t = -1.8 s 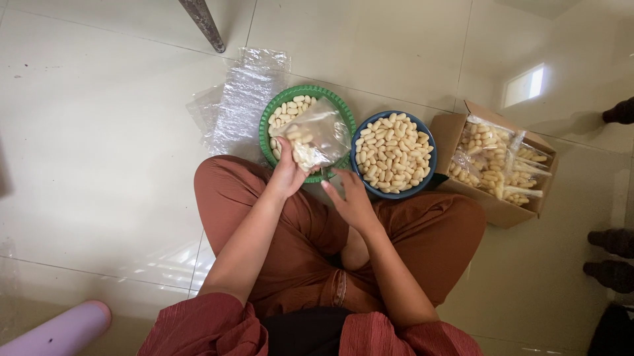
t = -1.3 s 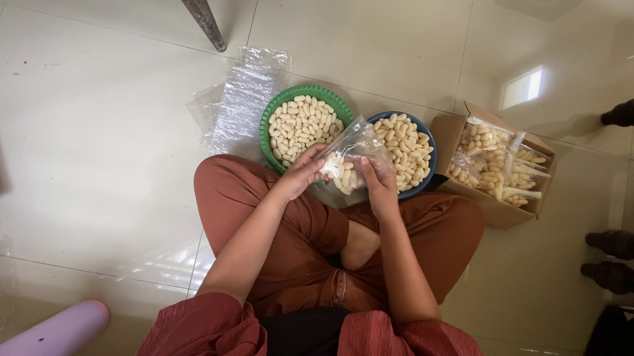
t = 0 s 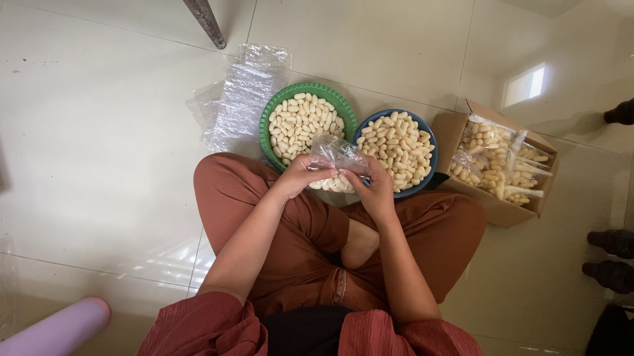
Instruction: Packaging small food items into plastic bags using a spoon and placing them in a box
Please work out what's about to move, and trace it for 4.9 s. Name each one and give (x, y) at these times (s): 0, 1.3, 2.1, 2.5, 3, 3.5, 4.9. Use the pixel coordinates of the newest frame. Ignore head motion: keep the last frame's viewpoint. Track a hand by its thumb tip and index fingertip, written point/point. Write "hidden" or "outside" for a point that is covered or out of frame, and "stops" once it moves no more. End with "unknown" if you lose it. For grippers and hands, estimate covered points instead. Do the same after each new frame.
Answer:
clear plastic bag of snacks: (335, 166) (316, 189) (310, 162) (302, 141) (300, 138) (310, 143) (285, 158)
metal spoon: hidden (319, 159) (324, 166) (325, 168) (333, 157) (354, 144) (360, 143)
left hand: (336, 173)/(334, 166) (306, 210)/(335, 204) (319, 177)/(330, 141) (316, 168)/(273, 108) (314, 164)/(271, 105) (320, 167)/(284, 110) (255, 160)/(315, 139)
right hand: (340, 171)/(349, 157) (327, 183)/(325, 183) (349, 149)/(352, 142) (322, 175)/(329, 164) (341, 164)/(337, 159) (377, 165)/(370, 157) (392, 165)/(385, 160)

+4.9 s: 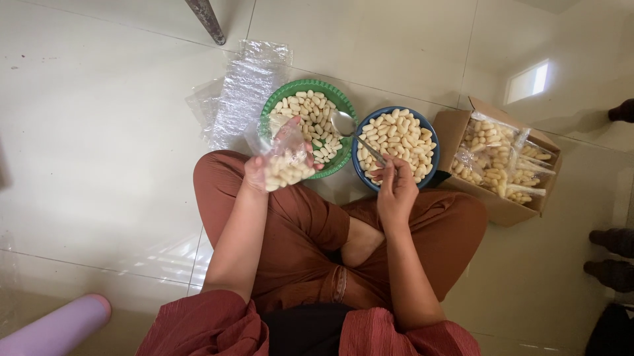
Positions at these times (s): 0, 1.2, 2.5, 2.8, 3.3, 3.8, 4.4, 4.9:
clear plastic bag of snacks: (284, 156) (287, 154) (321, 155) (314, 161) (291, 145) stops
metal spoon: (361, 140) (341, 164) (362, 149) (355, 154) (355, 150) (333, 165) (336, 162) (342, 162)
left hand: (254, 157)/(315, 136) (269, 159)/(294, 152) (320, 176)/(326, 129) (316, 177)/(330, 139) (282, 166)/(301, 129) (284, 158)/(306, 124) (285, 164)/(302, 129) (289, 157)/(305, 116)
right hand: (393, 163)/(386, 158) (356, 165)/(349, 158) (414, 156)/(406, 144) (411, 166)/(399, 157) (383, 155)/(376, 150) (345, 166)/(338, 160) (359, 165)/(351, 159) (367, 163)/(362, 160)

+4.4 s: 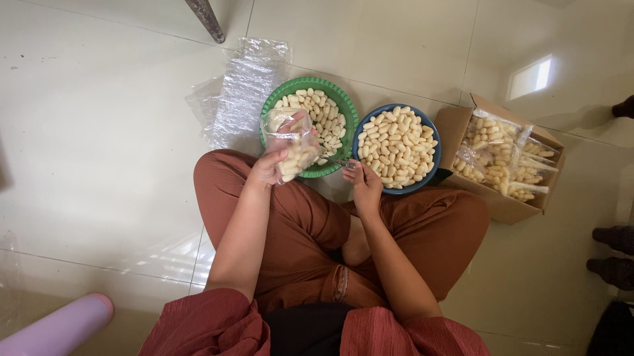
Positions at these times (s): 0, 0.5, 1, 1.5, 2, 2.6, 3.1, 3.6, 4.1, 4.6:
clear plastic bag of snacks: (291, 145) (293, 145) (296, 149) (306, 163) (304, 180) (297, 183) (326, 148) (326, 147) (323, 156) (318, 149)
metal spoon: (336, 161) (342, 162) (344, 154) (375, 137) (335, 174) (329, 164) (366, 150) (374, 153) (340, 165) (356, 160)
left hand: (285, 164)/(302, 129) (288, 158)/(305, 115) (295, 159)/(310, 119) (306, 166)/(332, 146) (301, 174)/(319, 181) (291, 163)/(329, 170) (263, 120)/(324, 128) (305, 140)/(316, 130) (303, 136)/(317, 126) (299, 135)/(313, 126)
right hand: (359, 164)/(351, 159) (367, 162)/(363, 159) (380, 159)/(371, 156) (437, 145)/(426, 138) (379, 162)/(361, 166) (324, 163)/(315, 162) (372, 147)/(360, 150) (381, 149)/(366, 145) (340, 165)/(334, 169) (362, 161)/(350, 158)

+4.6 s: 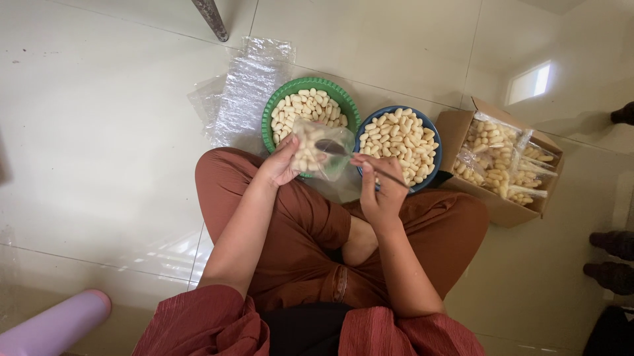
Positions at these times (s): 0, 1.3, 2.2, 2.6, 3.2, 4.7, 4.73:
clear plastic bag of snacks: (320, 149) (299, 126) (300, 125) (297, 125) (303, 126) (354, 171) (355, 172)
metal spoon: (359, 160) (329, 153) (322, 153) (324, 151) (370, 137) (323, 155) (323, 155)
left hand: (301, 135)/(315, 126) (282, 121)/(270, 103) (280, 120)/(271, 103) (275, 118)/(269, 102) (276, 117)/(276, 106) (344, 181)/(353, 164) (343, 182)/(351, 163)
right hand: (364, 161)/(353, 159) (338, 158)/(331, 149) (330, 155)/(324, 148) (337, 156)/(331, 148) (394, 154)/(385, 139) (371, 171)/(366, 163) (375, 173)/(369, 166)

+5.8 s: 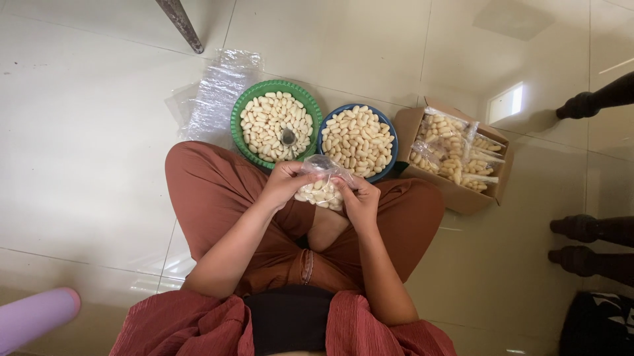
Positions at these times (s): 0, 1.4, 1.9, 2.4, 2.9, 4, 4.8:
left hand: (323, 175)/(321, 169) (317, 190)/(316, 179) (313, 191)/(314, 183) (310, 183)/(311, 180) (292, 162)/(300, 175) (303, 178)/(303, 170) (304, 176)/(306, 173)
right hand: (334, 178)/(336, 176) (321, 187)/(325, 177) (318, 192)/(319, 190) (319, 190)/(317, 189) (327, 196)/(326, 196) (318, 191)/(314, 189) (324, 188)/(320, 179)

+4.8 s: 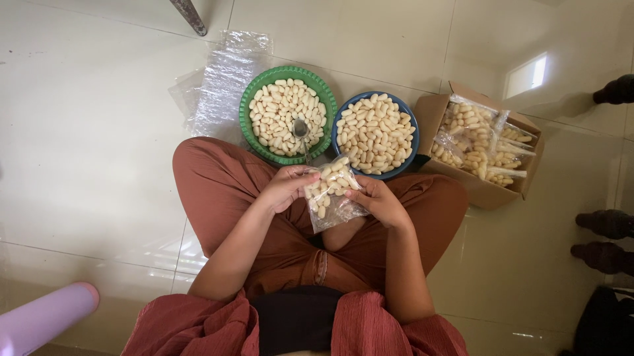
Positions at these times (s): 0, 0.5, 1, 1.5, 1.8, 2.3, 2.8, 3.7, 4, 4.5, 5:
clear plastic bag of snacks: (332, 192) (328, 192) (334, 183) (332, 182) (330, 178) (325, 182) (318, 168) (300, 156) (268, 137) (262, 125) (261, 126)
metal spoon: (303, 143) (303, 143) (303, 143) (303, 143) (303, 143) (303, 143) (303, 143) (303, 143) (303, 143) (303, 143) (316, 137)
left hand: (320, 175)/(321, 170) (326, 182)/(327, 175) (325, 198)/(321, 170) (316, 197)/(316, 171) (315, 183)/(319, 178) (322, 187)/(320, 188) (315, 173)/(314, 180) (286, 152)/(280, 162) (259, 135)/(260, 148) (253, 126)/(258, 138) (252, 127)/(257, 138)
right hand: (342, 191)/(337, 179) (336, 192)/(334, 175) (348, 182)/(358, 156) (350, 184)/(361, 158) (340, 182)/(355, 152) (334, 186)/(343, 157) (328, 192)/(352, 151) (318, 151)/(335, 103) (305, 137)/(323, 111) (309, 155)/(320, 141) (325, 142)/(327, 131)

